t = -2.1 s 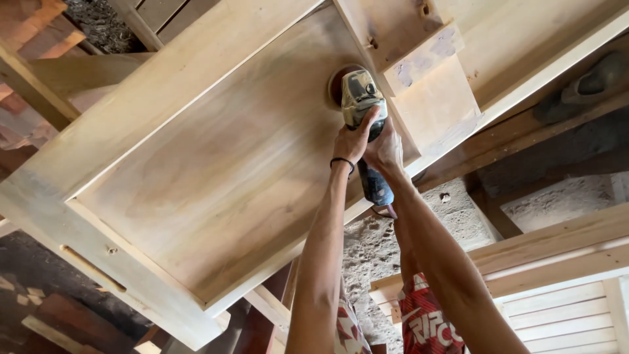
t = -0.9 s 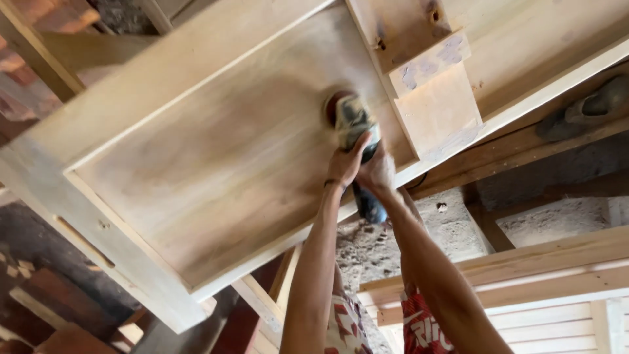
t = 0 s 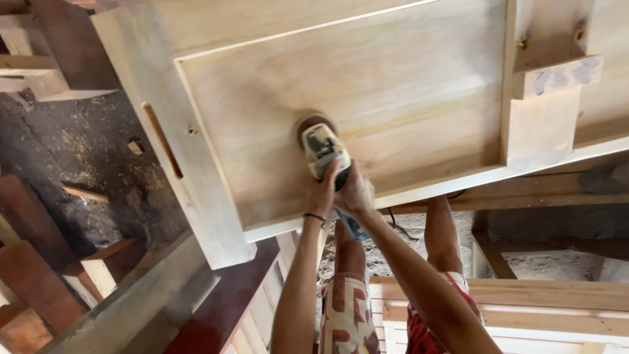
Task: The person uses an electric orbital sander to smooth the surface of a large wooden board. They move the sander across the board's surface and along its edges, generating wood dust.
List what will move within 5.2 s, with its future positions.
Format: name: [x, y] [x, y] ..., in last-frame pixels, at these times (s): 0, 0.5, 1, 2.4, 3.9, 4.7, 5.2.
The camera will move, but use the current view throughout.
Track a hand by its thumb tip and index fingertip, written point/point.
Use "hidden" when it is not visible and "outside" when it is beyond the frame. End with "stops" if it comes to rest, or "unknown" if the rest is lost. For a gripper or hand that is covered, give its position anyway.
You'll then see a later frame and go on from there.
corded electric disc sander: [332, 169] [310, 178] [411, 147] [345, 247] [323, 158] outside outside
left hand: [336, 164]/[335, 161] [309, 175]/[310, 171] [422, 142]/[409, 146] [348, 251]/[351, 234] [315, 163]/[332, 146] outside outside
right hand: [324, 185]/[348, 164] [307, 196]/[325, 172] [402, 161]/[424, 143] [345, 270]/[330, 240] [331, 182]/[327, 147] [269, 25]/outside [256, 0]/outside

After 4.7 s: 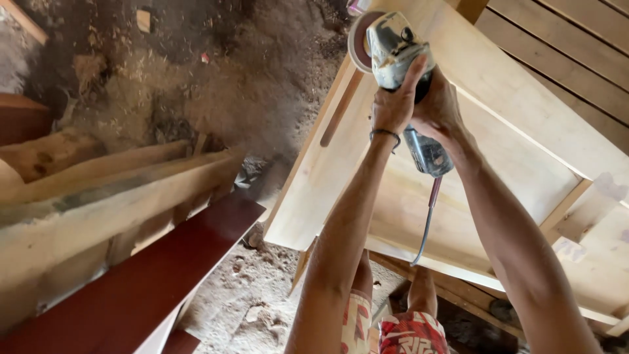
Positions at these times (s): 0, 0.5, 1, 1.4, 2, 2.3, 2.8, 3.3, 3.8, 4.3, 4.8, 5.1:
corded electric disc sander: [408, 84] [413, 60] [340, 195] [300, 274] [295, 281] [315, 257] [348, 198] [306, 248] [369, 165] [307, 236] [361, 177] [325, 222]
left hand: [421, 65]/[404, 73] [432, 36]/[408, 53] [346, 196]/[349, 191] [300, 280]/[294, 259] [293, 294]/[293, 265] [316, 267]/[315, 241] [357, 203]/[351, 189] [309, 252]/[306, 236] [378, 165]/[370, 154] [301, 238]/[302, 227] [368, 178]/[364, 169] [328, 225]/[318, 205]
right hand: [393, 100]/[415, 69] [396, 70]/[418, 47] [331, 212]/[342, 189] [305, 284]/[310, 261] [302, 293]/[306, 268] [317, 275]/[323, 250] [335, 225]/[348, 198] [316, 273]/[318, 243] [355, 189]/[377, 160] [305, 264]/[313, 232] [351, 203]/[372, 173] [333, 244]/[339, 211]

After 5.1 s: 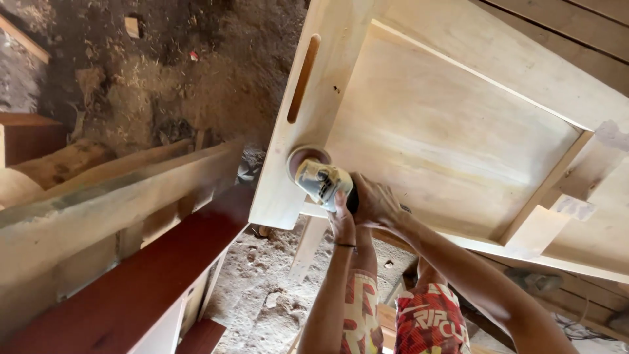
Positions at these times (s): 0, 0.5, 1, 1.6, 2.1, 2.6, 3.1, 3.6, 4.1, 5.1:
corded electric disc sander: [337, 192] [386, 72] [331, 192] [354, 50] [376, 30] [395, 18] [370, 25] [368, 17] [388, 28] [386, 25]
left hand: [340, 193]/[328, 178] [395, 57]/[384, 63] [334, 194]/[321, 183] [359, 33]/[346, 49] [391, 7]/[370, 34] outside/[388, 25] [383, 5]/[363, 35] outside/[364, 14] [402, 5]/[380, 29] outside/[378, 23]
right hand: [349, 213]/[350, 177] [373, 95]/[395, 68] [334, 216]/[343, 182] [343, 68]/[367, 49] [355, 38]/[385, 26] [373, 16]/[403, 14] [353, 42]/[384, 30] [345, 28]/[376, 20] [367, 37]/[395, 23] [365, 30]/[393, 13]

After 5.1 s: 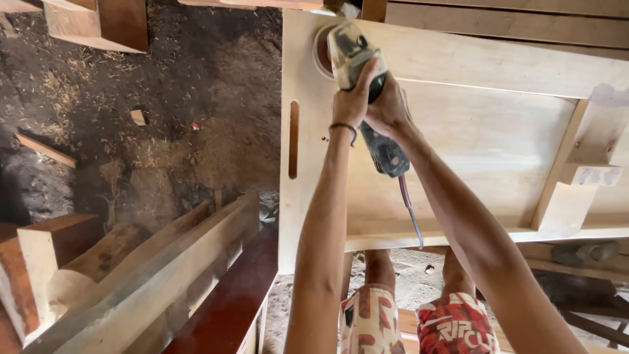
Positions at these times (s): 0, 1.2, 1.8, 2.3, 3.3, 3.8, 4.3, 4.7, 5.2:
corded electric disc sander: [367, 88] [360, 297] [377, 292] [426, 212] [390, 22] [376, 170] [384, 259] [397, 256] [489, 244]
left hand: [374, 66]/[359, 80] [360, 295]/[356, 273] [365, 296]/[382, 265] [399, 208]/[426, 189] [395, 312]/[412, 304] [402, 255]/[417, 227] [357, 274]/[381, 231] [392, 282]/[409, 240] [505, 301]/[469, 244]
right hand: [349, 103]/[370, 77] [366, 325]/[364, 294] [399, 322]/[386, 289] [424, 238]/[431, 206] [375, 48]/[392, 10] [369, 196]/[375, 166] [368, 274]/[383, 262] [395, 273]/[398, 250] [490, 239]/[480, 238]

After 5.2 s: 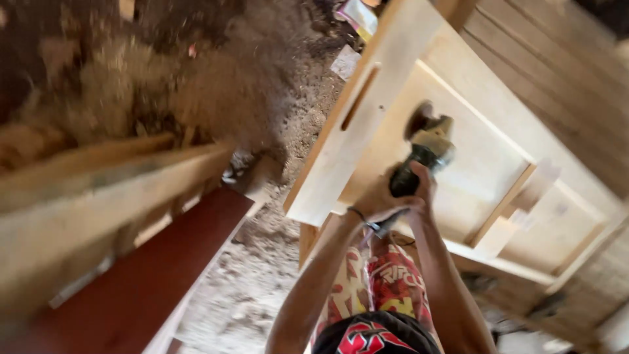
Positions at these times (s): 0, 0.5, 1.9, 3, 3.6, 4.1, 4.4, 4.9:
corded electric disc sander: [418, 165] [399, 81] [334, 190] [324, 204] [402, 193] [326, 203] [321, 189] [296, 256]
left hand: [419, 206]/[400, 165] [405, 118]/[377, 90] [340, 233]/[316, 193] [322, 245]/[303, 203] [392, 249]/[372, 190] [328, 253]/[312, 213] [315, 232]/[299, 191] [293, 311]/[278, 262]
right hand: [418, 165]/[409, 166] [394, 80]/[389, 80] [327, 197]/[324, 189] [318, 212]/[313, 203] [395, 205]/[388, 193] [320, 210]/[319, 203] [314, 193]/[313, 185] [288, 272]/[287, 258]

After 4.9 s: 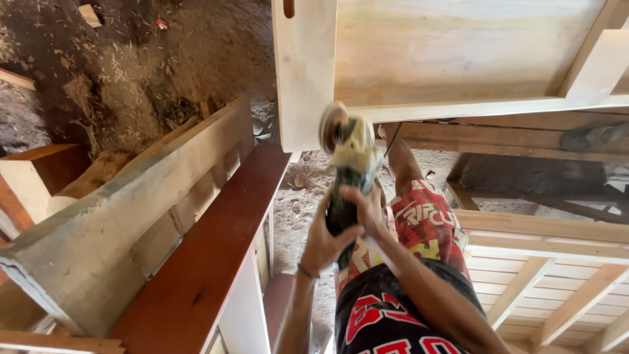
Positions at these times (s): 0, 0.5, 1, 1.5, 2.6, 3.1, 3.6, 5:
corded electric disc sander: [352, 177] [340, 203] [331, 214] [439, 157] outside outside outside outside
left hand: [361, 230]/[337, 189] [346, 249]/[324, 214] [337, 259]/[315, 224] [440, 217]/[418, 163] outside outside outside outside
right hand: [346, 193]/[346, 183] [334, 211]/[332, 202] [325, 222]/[323, 217] [426, 165]/[423, 155] outside outside outside outside

